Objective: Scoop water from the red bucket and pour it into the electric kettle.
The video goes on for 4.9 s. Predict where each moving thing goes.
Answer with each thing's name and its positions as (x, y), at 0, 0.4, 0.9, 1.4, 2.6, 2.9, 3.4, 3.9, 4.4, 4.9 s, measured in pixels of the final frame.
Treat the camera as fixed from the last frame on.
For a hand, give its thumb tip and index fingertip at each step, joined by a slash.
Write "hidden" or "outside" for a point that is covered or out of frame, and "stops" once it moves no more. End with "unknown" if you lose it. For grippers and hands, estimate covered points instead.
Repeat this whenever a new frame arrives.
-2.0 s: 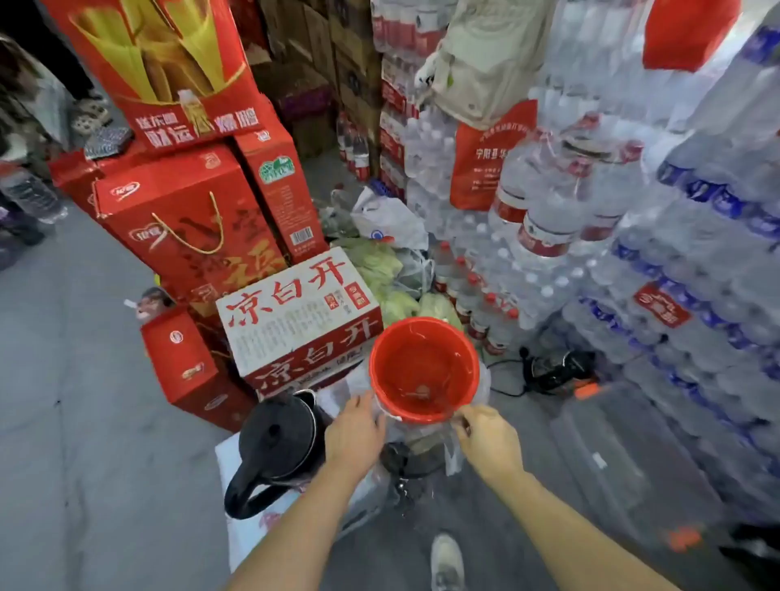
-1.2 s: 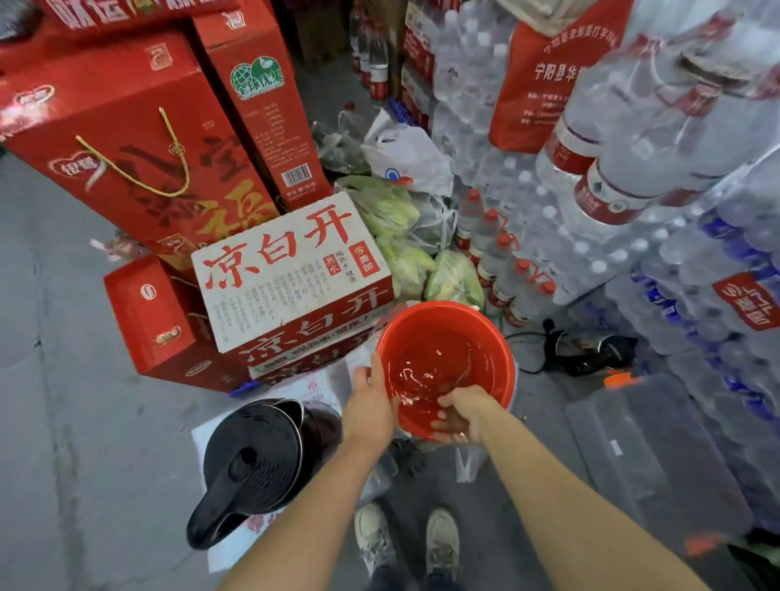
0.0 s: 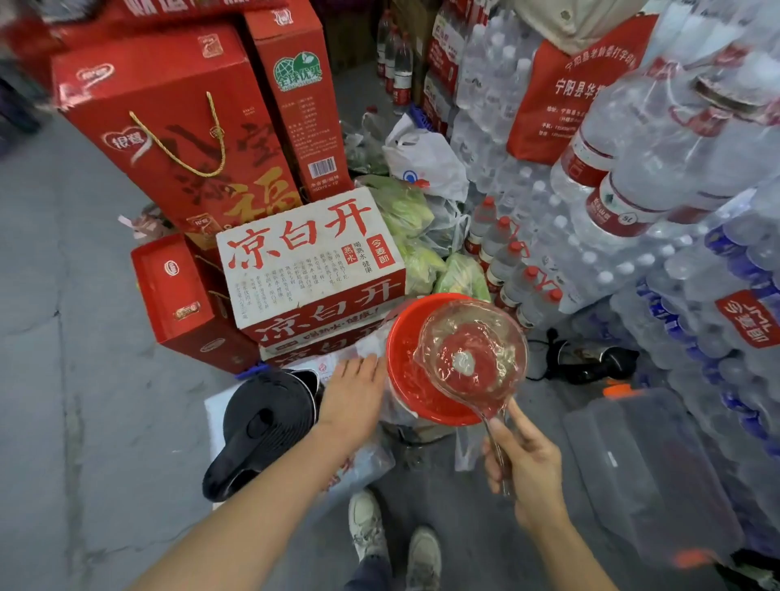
clear plastic water scoop: (473, 359) (451, 371) (361, 404) (297, 427) (290, 412) (273, 407) (257, 405) (470, 365) (441, 365) (456, 380)
black and dark red electric kettle: (274, 423) (298, 419) (282, 429) (257, 448) (256, 453) (257, 452) (265, 449) (277, 436) stops
left hand: (370, 390)/(382, 348) (322, 422)/(279, 365) (261, 457)/(220, 386) (190, 484)/(130, 429) (188, 485)/(125, 431) (177, 476)/(127, 430) (175, 466)/(131, 429) (178, 465)/(144, 431) (158, 474)/(135, 438) (164, 472)/(132, 436)
right hand: (490, 422)/(509, 389) (483, 443)/(496, 388) (403, 499)/(425, 411) (336, 501)/(373, 424) (345, 464)/(349, 408) (341, 471)/(328, 407) (381, 475)/(316, 419) (501, 396)/(485, 339) (460, 388)/(472, 354) (481, 429)/(502, 388)

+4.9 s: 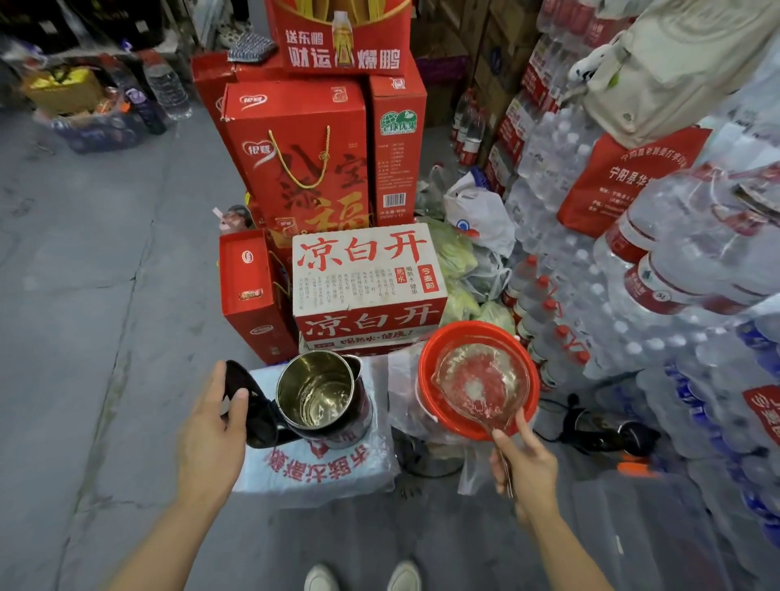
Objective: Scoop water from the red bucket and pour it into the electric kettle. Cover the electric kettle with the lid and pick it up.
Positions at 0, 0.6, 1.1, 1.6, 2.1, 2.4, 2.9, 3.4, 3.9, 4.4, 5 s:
clear plastic water scoop: (480, 388) (396, 362) (379, 356) (373, 354) (360, 352) (353, 350) (345, 345) (361, 354) (476, 370) (472, 387) (475, 388)
black and dark red electric kettle: (321, 400) (305, 411) (295, 412) (291, 411) (293, 411) (291, 412) (289, 413) (287, 416) (306, 407) (311, 401) (311, 389)
left hand: (242, 391)/(223, 359) (249, 389)/(227, 358) (249, 388)/(223, 354) (251, 388)/(222, 352) (250, 392)/(218, 357) (248, 394)/(216, 359) (247, 396)/(216, 358) (250, 398)/(218, 359) (254, 414)/(216, 375) (270, 419)/(228, 373) (320, 425)/(302, 382)
right hand: (495, 438)/(519, 410) (419, 431)/(444, 381) (396, 420)/(421, 368) (396, 410)/(407, 360) (383, 407)/(392, 356) (374, 419)/(379, 363) (372, 419)/(365, 364) (369, 415)/(402, 369) (467, 419)/(507, 399) (468, 417)/(494, 404) (339, 364)/(366, 348)

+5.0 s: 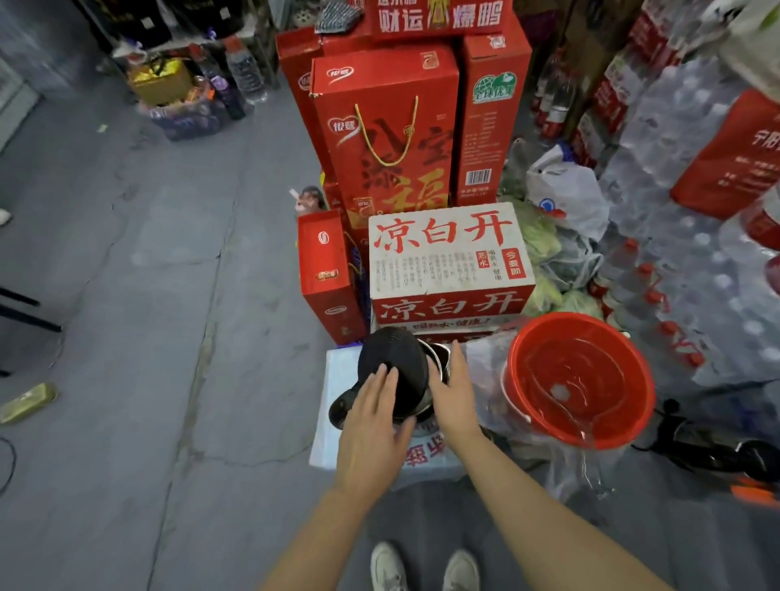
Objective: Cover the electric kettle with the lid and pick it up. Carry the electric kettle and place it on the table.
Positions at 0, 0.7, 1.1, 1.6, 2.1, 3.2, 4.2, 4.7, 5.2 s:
black and dark red electric kettle: (400, 377) (400, 380) (396, 382) (394, 389) (434, 416) hidden hidden hidden hidden
left hand: (410, 416)/(391, 369) (361, 416)/(352, 386) (367, 410)/(361, 378) (359, 403)/(358, 376) (386, 416)/(393, 373) unknown
right hand: (429, 353)/(455, 337) (421, 375)/(436, 351) (421, 381)/(439, 359) (435, 402)/(448, 378) (478, 452)/(506, 417) unknown

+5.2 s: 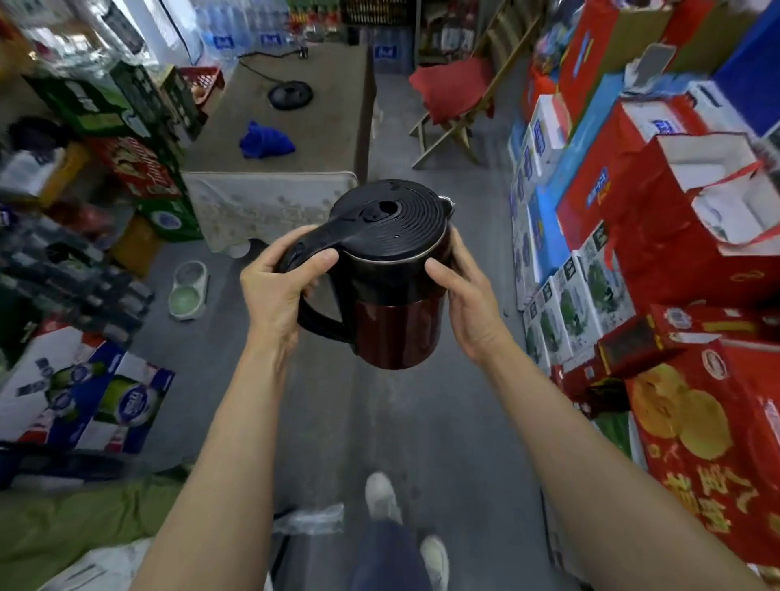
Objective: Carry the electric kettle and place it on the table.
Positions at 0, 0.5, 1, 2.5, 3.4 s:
black and dark red electric kettle: (390, 274) (383, 121) (375, 59) (280, 9) (278, 17)
left hand: (334, 252)/(317, 230) (343, 98)/(331, 81) (341, 41)/(328, 36) (262, 2)/outside (271, 8)/(252, 20)
right hand: (424, 271)/(429, 226) (409, 122)/(413, 88) (393, 54)/(391, 30) (288, 7)/outside (286, 13)/(263, 9)

